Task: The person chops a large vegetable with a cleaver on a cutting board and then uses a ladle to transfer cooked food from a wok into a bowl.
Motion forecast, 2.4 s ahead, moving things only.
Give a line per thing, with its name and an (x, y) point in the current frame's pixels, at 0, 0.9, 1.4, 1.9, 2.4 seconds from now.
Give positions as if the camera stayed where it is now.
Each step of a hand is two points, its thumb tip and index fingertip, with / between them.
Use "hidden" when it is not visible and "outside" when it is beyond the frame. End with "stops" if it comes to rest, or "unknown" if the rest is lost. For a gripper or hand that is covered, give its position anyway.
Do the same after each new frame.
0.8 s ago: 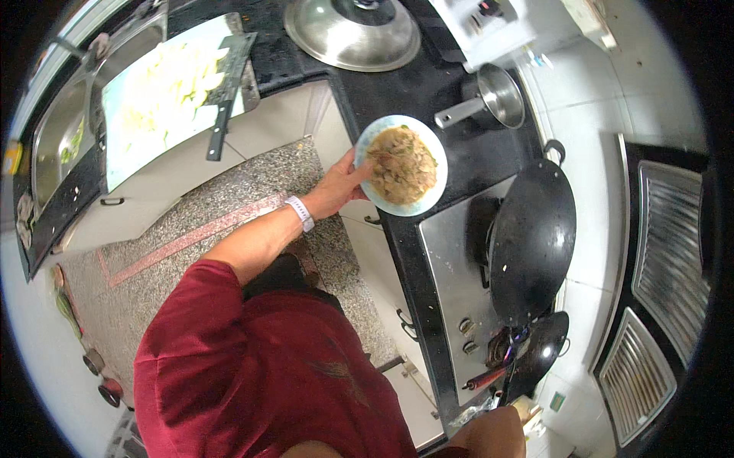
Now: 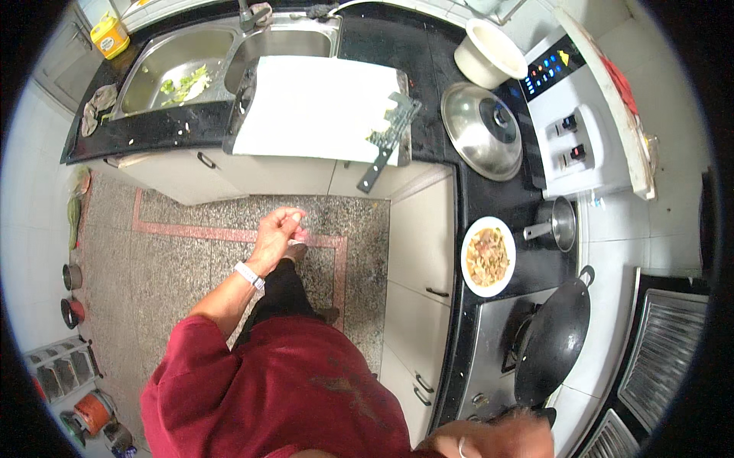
black-handled cleaver: (391, 135) (395, 133) (400, 142) (370, 139) (355, 144)
pile of sliced pale green vegetable: (338, 109) (338, 109) (338, 109) (355, 104) (354, 100)
left hand: (298, 216)/(303, 215) (290, 115)/(279, 84) (351, 168)/(370, 120) (360, 146)/(375, 105) (364, 135)/(375, 109)
right hand: (513, 382)/(521, 367) (367, 187)/(366, 196) (373, 200)/(375, 198) (330, 180)/(332, 187) (323, 170)/(324, 181)

